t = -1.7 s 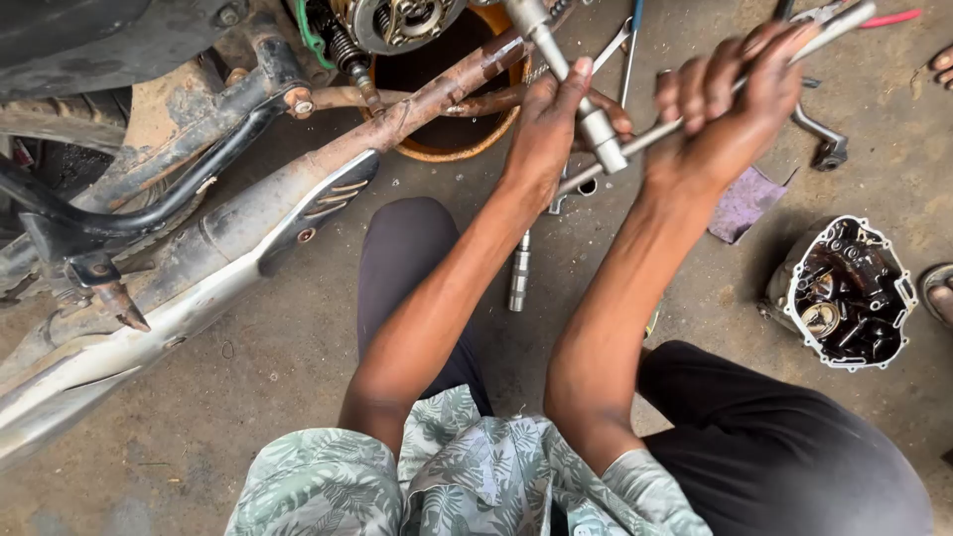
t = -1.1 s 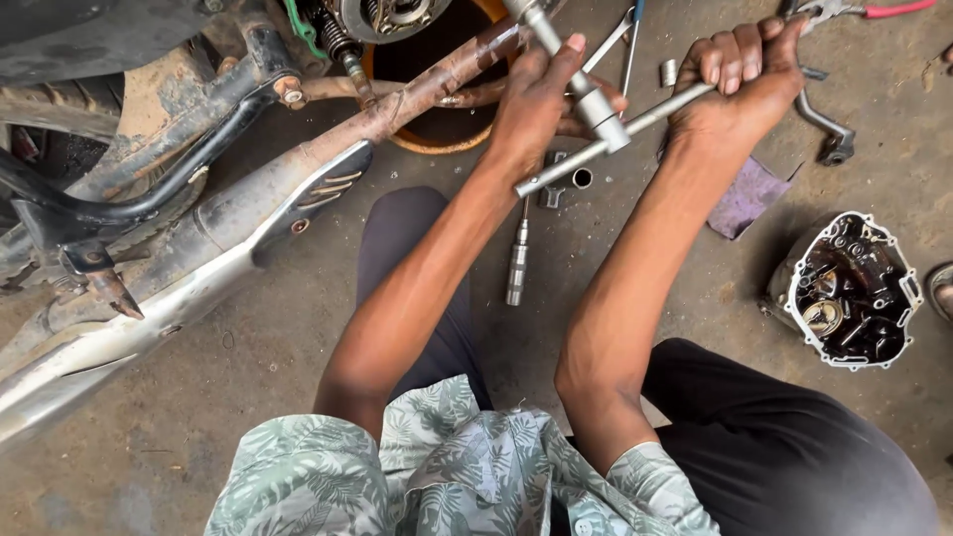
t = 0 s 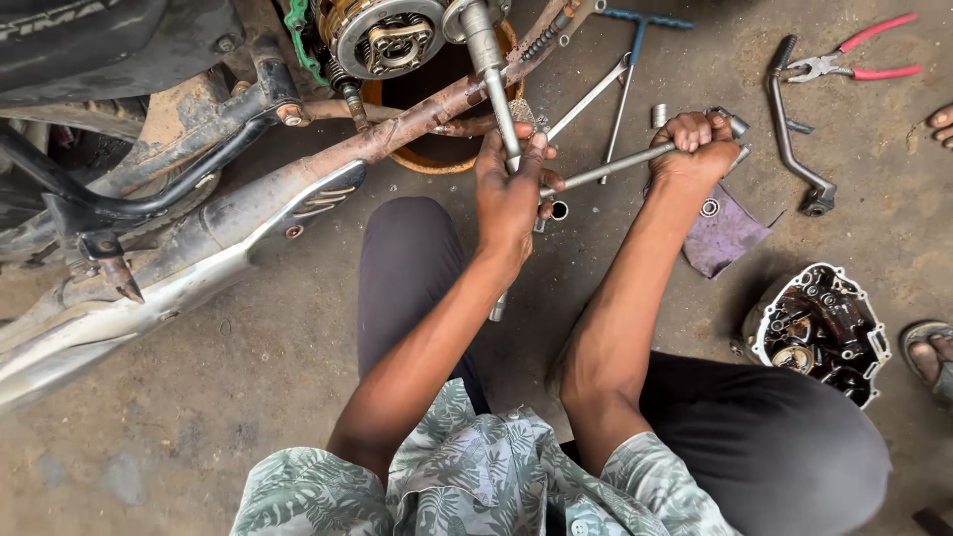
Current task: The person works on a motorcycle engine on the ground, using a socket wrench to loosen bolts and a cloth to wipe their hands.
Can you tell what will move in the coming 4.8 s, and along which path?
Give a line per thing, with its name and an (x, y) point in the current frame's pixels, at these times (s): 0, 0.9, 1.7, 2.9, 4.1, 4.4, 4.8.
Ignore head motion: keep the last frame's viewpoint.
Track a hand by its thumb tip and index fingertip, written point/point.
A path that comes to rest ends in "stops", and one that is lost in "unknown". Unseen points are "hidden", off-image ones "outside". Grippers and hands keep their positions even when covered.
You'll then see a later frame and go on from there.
T-handle socket wrench: (543, 182) (509, 130) (518, 114) hidden (519, 109) (511, 101) (521, 104)
steel socket: (478, 33) outside hidden hidden outside outside hidden
left hand: (541, 138)/(530, 132) (486, 44)/(449, 56) (494, 59)/(460, 38) (508, 131)/(496, 137) (497, 35)/(463, 20) (497, 44)/(455, 4) (502, 52)/(462, 14)
right hand: (726, 116)/(719, 124) (677, 77)/(669, 78) (659, 63)/(654, 65) (651, 54)/(638, 52) (653, 72)/(649, 70) (661, 69)/(653, 70) (663, 63)/(653, 62)

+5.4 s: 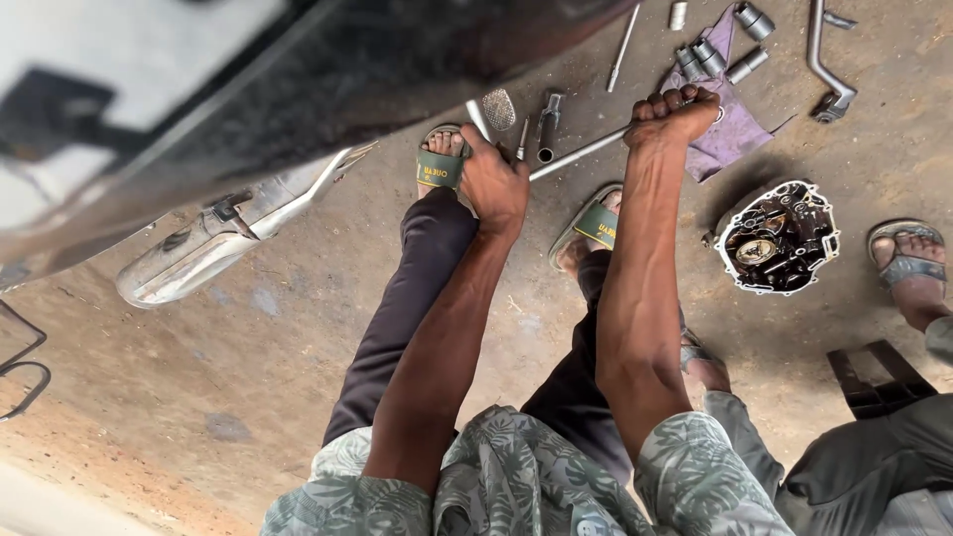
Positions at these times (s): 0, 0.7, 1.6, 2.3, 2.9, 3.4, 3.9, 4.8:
T-handle socket wrench: (536, 173) (540, 182) (550, 215) (584, 243) (584, 243) (597, 239) (629, 190) (537, 358)
steel socket: hidden hidden (508, 112) (613, 200) (617, 195) (609, 189) (569, 171) hidden
left hand: (515, 162)/(471, 134) (505, 149)/(467, 124) (534, 167)/(534, 158) (615, 231)/(618, 180) (620, 229)/(622, 175) (616, 218)/(619, 168) (573, 182)/(573, 146) (497, 196)/(492, 149)
right hand: (707, 95)/(690, 99) (759, 72)/(721, 103) (575, 185)/(575, 182) (577, 224)/(564, 211) (585, 222)/(573, 200) (603, 209)/(599, 194) (609, 217)/(590, 211) (577, 244)/(560, 235)

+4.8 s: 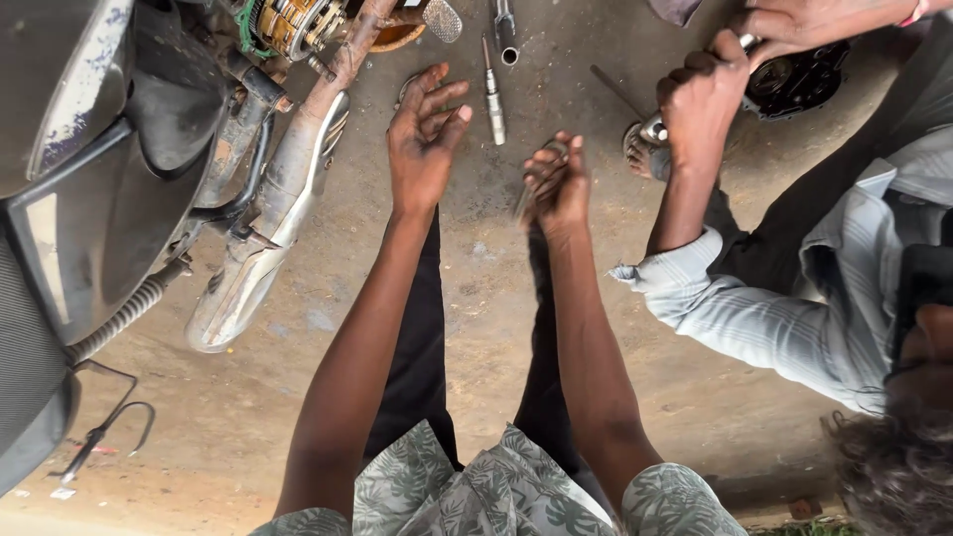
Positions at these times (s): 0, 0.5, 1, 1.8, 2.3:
T-handle socket wrench: (655, 130) (655, 130) (655, 130) (577, 150) (536, 213)
left hand: (466, 116)/(441, 67) (493, 205)/(474, 170) (459, 159)/(455, 138) (569, 168)/(584, 194) (528, 196)/(554, 199)

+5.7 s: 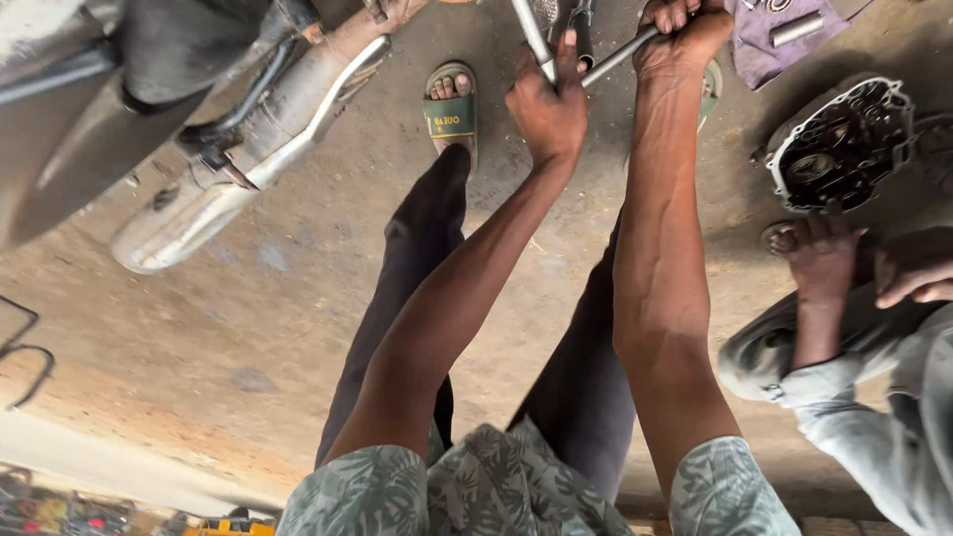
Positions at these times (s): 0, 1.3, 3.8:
T-handle socket wrench: (584, 79) (602, 67) (653, 88)
left hand: (567, 37)/(560, 61) (568, 16)/(544, 46) (589, 19)/(602, 15)
right hand: outside outside (648, 108)/(653, 101)

